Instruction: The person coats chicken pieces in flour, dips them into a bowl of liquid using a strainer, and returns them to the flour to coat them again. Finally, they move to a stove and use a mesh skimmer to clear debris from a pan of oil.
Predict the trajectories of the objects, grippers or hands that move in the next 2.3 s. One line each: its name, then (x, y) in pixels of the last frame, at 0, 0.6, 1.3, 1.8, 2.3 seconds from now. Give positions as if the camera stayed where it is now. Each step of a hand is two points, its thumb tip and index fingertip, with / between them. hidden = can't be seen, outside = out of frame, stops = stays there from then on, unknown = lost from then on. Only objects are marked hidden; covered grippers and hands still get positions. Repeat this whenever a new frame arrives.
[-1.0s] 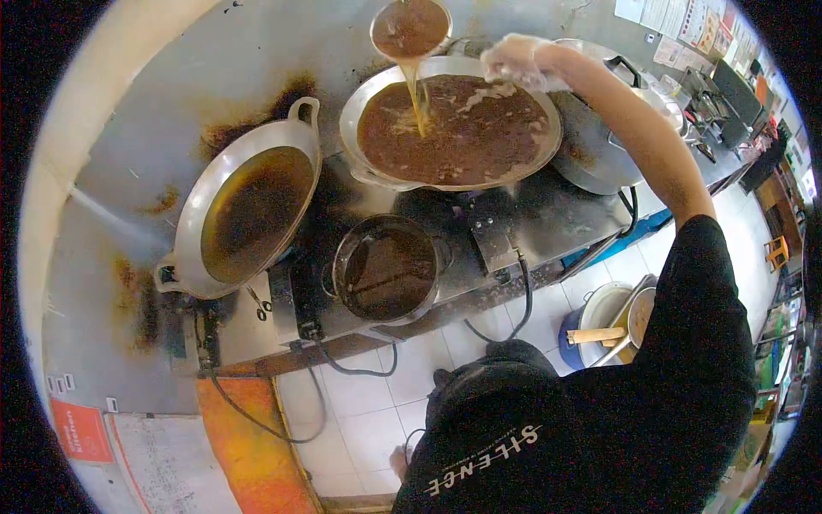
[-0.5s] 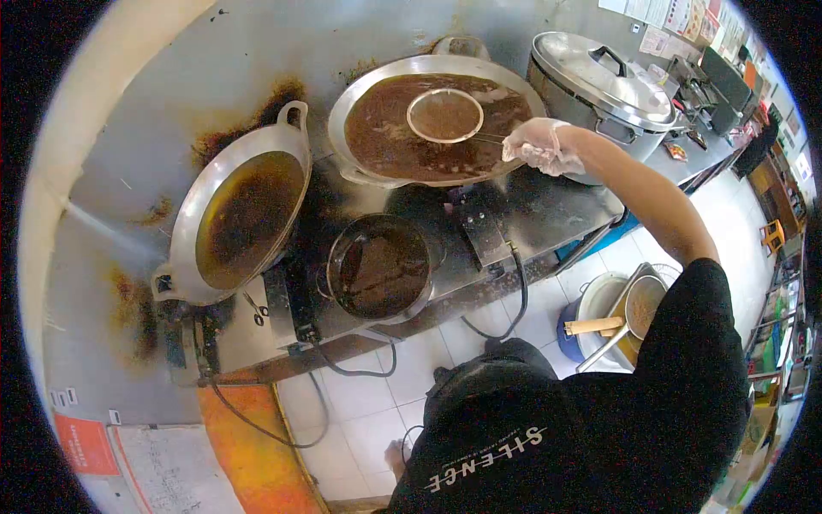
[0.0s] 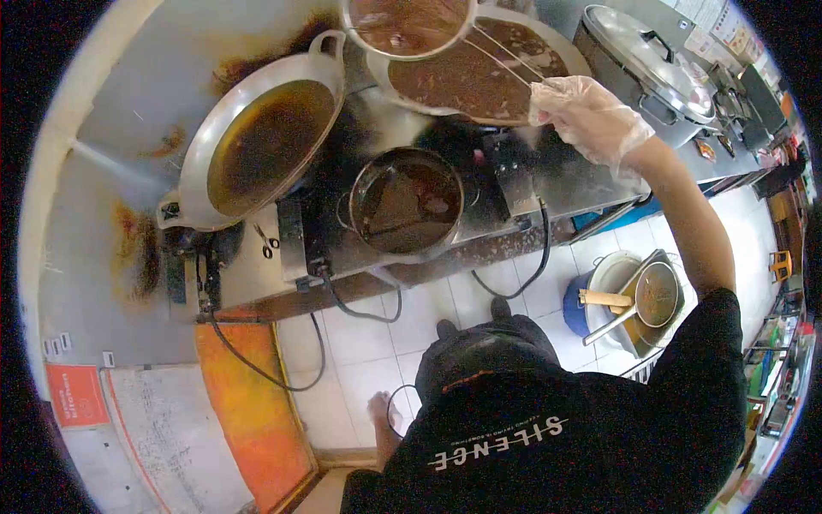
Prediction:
round metal mesh skimmer: (408, 18) (416, 185) (462, 212) hidden hidden
left hand: (388, 395)/(384, 398) (398, 418)/(394, 421) (504, 296)/(500, 282) (508, 215)/(513, 216) (526, 230)/(527, 233)
right hand: (542, 116)/(543, 118) (529, 205)/(528, 203) (492, 250)/(497, 260) (680, 372)/(674, 372) (491, 471)/(486, 467)

